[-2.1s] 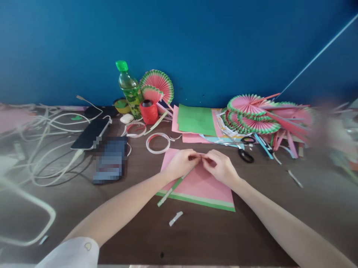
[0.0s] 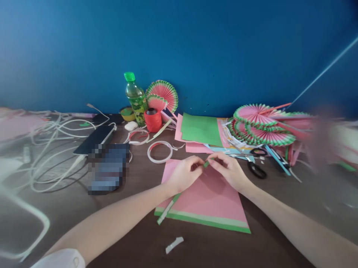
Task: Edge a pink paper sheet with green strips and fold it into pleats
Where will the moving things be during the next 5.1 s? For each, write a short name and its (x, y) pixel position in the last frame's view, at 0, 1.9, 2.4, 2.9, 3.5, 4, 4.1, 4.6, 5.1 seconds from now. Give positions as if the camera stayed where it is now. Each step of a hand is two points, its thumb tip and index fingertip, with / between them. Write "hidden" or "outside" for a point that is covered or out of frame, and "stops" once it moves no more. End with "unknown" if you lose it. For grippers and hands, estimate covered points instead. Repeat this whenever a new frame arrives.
green paper strip: (177, 197) (214, 156) (217, 153) (203, 153) (202, 153) (197, 147) (188, 145) (199, 151) (216, 157)
left hand: (200, 167)/(205, 168) (202, 162)/(203, 170) (202, 165)/(206, 169) (202, 169)/(208, 168) (202, 169)/(208, 169) (189, 154)/(195, 159) (185, 151)/(191, 156) (198, 161)/(205, 155) (211, 169)/(214, 151)
right hand: (210, 161)/(207, 163) (237, 142)/(232, 145) (213, 165)/(210, 165) (211, 168)/(209, 170) (212, 168)/(208, 169) (237, 145)/(237, 146) (236, 144)/(237, 145) (231, 145)/(230, 145) (210, 168)/(200, 165)

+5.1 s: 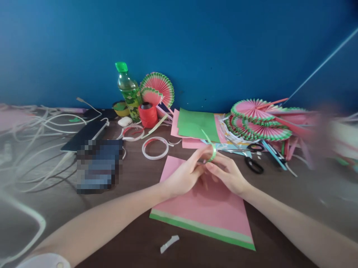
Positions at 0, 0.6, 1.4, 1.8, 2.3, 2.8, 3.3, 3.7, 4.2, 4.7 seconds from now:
green paper strip: (213, 152) (215, 152) (210, 153) (210, 154) (208, 158) (208, 159) (207, 158) (209, 154) stops
left hand: (208, 164)/(211, 146) (201, 163)/(200, 152) (201, 163)/(201, 166) (202, 164)/(202, 167) (201, 165)/(200, 171) (199, 165)/(198, 171) (197, 166)/(199, 170) (197, 164)/(199, 169) stops
right hand: (206, 164)/(197, 161) (208, 159)/(205, 159) (207, 161)/(209, 166) (206, 161)/(209, 166) (205, 163)/(208, 169) (204, 163)/(207, 169) (205, 163)/(208, 169) stops

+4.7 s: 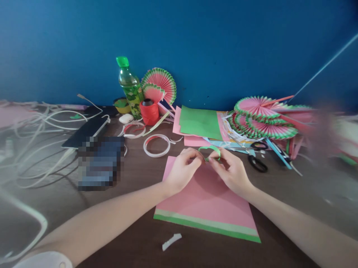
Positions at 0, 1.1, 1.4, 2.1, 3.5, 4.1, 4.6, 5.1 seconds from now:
green paper strip: (214, 150) (215, 155) (215, 156) (211, 150) (224, 154) (230, 164) stops
left hand: (200, 158)/(203, 166) (200, 162)/(199, 167) (200, 163)/(199, 167) (190, 149)/(190, 153) (200, 164)/(199, 169) (198, 163)/(200, 165) (201, 161)/(200, 165) (201, 163)/(202, 168)
right hand: (211, 159)/(211, 164) (208, 159)/(209, 159) (206, 160)/(209, 161) (216, 149)/(216, 153) (210, 161)/(208, 162) (207, 164)/(208, 169) (208, 161)/(209, 167) (208, 163)/(209, 170)

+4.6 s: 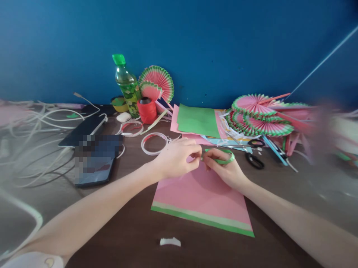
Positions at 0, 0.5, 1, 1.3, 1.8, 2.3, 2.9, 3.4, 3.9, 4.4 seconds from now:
green paper strip: (228, 160) (229, 162) (229, 163) (228, 163) (228, 163) (229, 163) (228, 163) (229, 165) (233, 171) (230, 158)
left hand: (197, 158)/(196, 162) (198, 160)/(199, 165) (198, 161)/(199, 166) (198, 161)/(199, 166) (196, 162)/(197, 166) (195, 160)/(195, 164) (154, 125)/(151, 130) (178, 136)/(183, 138) (203, 160)/(198, 171) (194, 166)/(190, 168)
right hand: (205, 158)/(206, 164) (205, 160)/(206, 167) (205, 160)/(206, 168) (204, 160)/(206, 168) (205, 160)/(206, 168) (205, 159)/(206, 166) (203, 161)/(202, 164) (201, 162)/(200, 163) (202, 165)/(199, 167) (203, 161)/(202, 158)

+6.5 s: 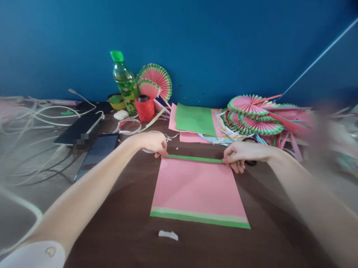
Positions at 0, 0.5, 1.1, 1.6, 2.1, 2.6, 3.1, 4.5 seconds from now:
left hand: (167, 156)/(160, 159) (166, 156)/(160, 159) (166, 156)/(161, 159) (166, 155)/(162, 159) (166, 156)/(161, 159) (167, 156)/(160, 157) (165, 155)/(159, 158) (190, 154)/(192, 153)

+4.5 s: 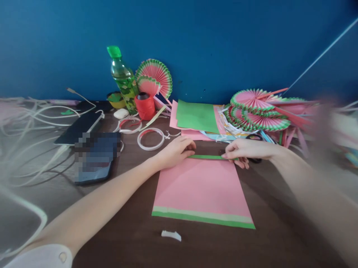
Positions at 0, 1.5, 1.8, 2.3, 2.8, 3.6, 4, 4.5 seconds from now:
pink paper sheet with green edging: (200, 188) (200, 188) (200, 188) (200, 188) (200, 188) (196, 187) (191, 186) (188, 188)
green paper strip: (199, 157) (207, 158) (208, 158) (208, 158) (208, 158) (202, 157) (198, 156) (196, 158)
left hand: (192, 152)/(195, 151) (195, 156)/(207, 159) (194, 156)/(207, 159) (195, 157)/(206, 159) (195, 156)/(206, 159) (193, 157)/(198, 159) (192, 156)/(195, 156) (190, 158)/(194, 155)
right hand: (221, 160)/(233, 162) (223, 162)/(237, 165) (228, 162)/(239, 165) (228, 162)/(240, 166) (228, 161)/(240, 164) (226, 157)/(230, 156) (219, 159)/(221, 157) (216, 159)/(217, 158)

